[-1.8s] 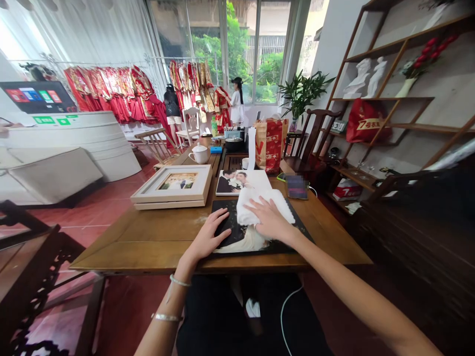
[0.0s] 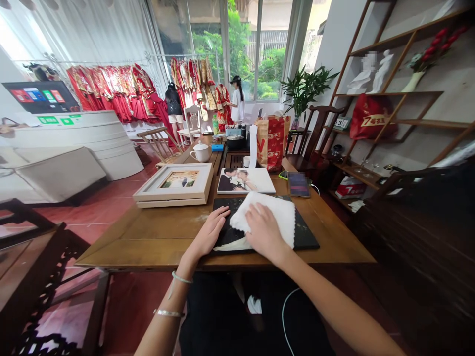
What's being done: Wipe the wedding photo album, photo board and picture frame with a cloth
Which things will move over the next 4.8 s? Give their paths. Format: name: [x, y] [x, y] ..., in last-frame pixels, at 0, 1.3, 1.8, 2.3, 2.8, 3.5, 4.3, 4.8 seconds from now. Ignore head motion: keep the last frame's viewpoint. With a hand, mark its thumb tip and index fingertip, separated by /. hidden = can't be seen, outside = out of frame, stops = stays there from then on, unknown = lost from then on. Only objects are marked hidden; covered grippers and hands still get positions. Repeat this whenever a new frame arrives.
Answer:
white folded cloth: [266, 217] [236, 196] [282, 195] [268, 238] [281, 199] [300, 246] [280, 200] [296, 241]
left hand: [224, 218]/[232, 212] [230, 226]/[233, 215] [229, 225]/[234, 214] [226, 223]/[232, 212] stops
right hand: [249, 230]/[246, 215] [229, 208]/[223, 200] [269, 202]/[264, 193] [281, 269]/[246, 244] [277, 212]/[262, 195] [314, 278]/[274, 246] [282, 215]/[263, 198] [309, 272]/[269, 240]

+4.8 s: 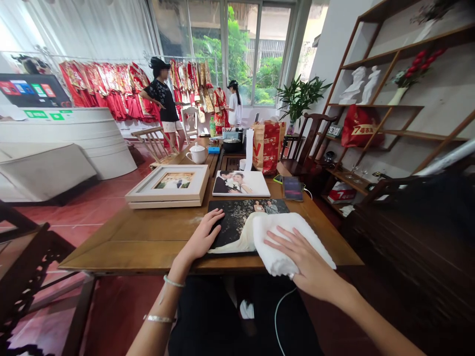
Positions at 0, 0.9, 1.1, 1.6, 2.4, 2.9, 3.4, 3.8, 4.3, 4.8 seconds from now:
white folded cloth: [288, 243] [274, 243] [277, 254] [262, 198] [268, 234] [238, 197] [267, 205] [254, 213] [281, 237] [266, 203]
right hand: [300, 274]/[263, 242] [291, 271]/[251, 247] [299, 286]/[254, 260] [259, 210]/[246, 196] [278, 259]/[247, 236] [229, 205]/[227, 201] [255, 216]/[248, 204] [247, 233]/[235, 213] [296, 266]/[261, 240] [259, 219]/[246, 202]

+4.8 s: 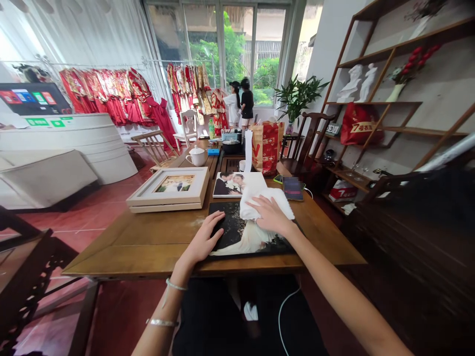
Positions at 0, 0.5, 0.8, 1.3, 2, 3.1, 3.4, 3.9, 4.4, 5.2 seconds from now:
white folded cloth: [266, 204] [278, 238] [278, 207] [282, 215] [272, 202] [263, 200] [263, 223] [259, 219] [253, 217] [258, 205]
right hand: [259, 220]/[246, 204] [294, 268]/[256, 241] [282, 224]/[259, 208] [288, 237]/[262, 216] [272, 218]/[255, 203] [260, 218]/[244, 202] [264, 249]/[240, 224] [260, 242]/[237, 220] [249, 241]/[231, 218] [246, 219]/[241, 202]

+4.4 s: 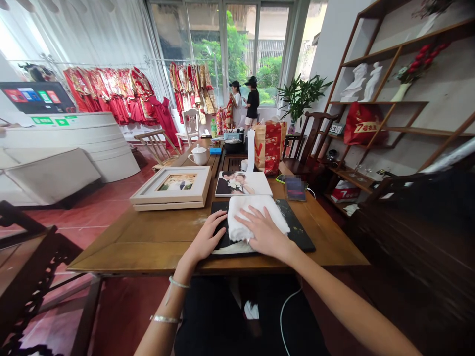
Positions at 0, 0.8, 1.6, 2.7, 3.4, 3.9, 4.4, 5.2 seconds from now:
white folded cloth: [256, 217] [261, 205] [292, 216] [276, 214] [286, 215] [230, 200] [289, 203] [277, 207]
right hand: [252, 240]/[234, 217] [249, 219]/[243, 201] [290, 234]/[272, 214] [264, 231]/[255, 210] [278, 226]/[269, 212] [218, 208]/[219, 206] [278, 207]/[276, 200] [266, 213]/[261, 206]

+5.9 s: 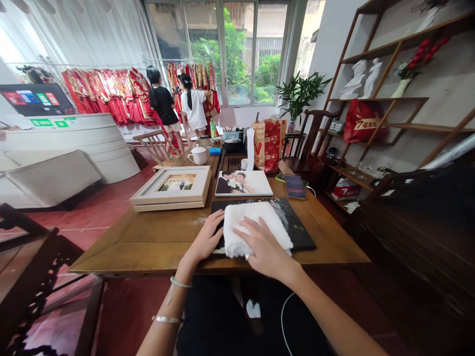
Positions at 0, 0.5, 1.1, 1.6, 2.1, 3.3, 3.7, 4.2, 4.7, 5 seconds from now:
white folded cloth: [255, 229] [284, 213] [265, 243] [255, 206] [265, 244] [269, 250] [286, 215] [254, 224] [293, 214] [259, 198]
right hand: [251, 253]/[233, 231] [267, 227]/[261, 209] [257, 272]/[237, 244] [243, 221]/[235, 204] [269, 276]/[238, 247] [273, 283]/[242, 249] [280, 230]/[263, 211] [252, 249]/[231, 226] [286, 230]/[270, 211] [249, 211]/[239, 198]

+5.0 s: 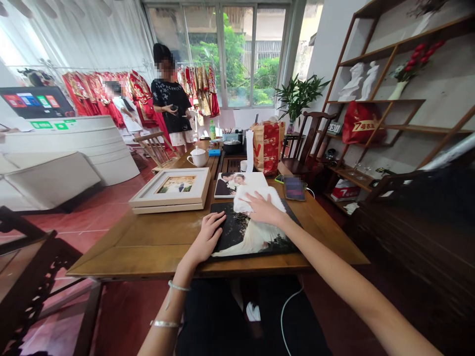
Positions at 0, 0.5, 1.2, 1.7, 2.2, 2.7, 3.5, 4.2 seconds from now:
white folded cloth: [258, 200] [265, 199] [278, 251] [276, 206] [273, 236] [269, 204] [255, 231] [255, 239]
right hand: [247, 213]/[238, 200] [260, 213]/[248, 198] [286, 286]/[249, 253] [269, 222]/[254, 205] [273, 265]/[247, 235] [261, 219]/[249, 202] [253, 259]/[231, 233] [248, 264]/[232, 242]

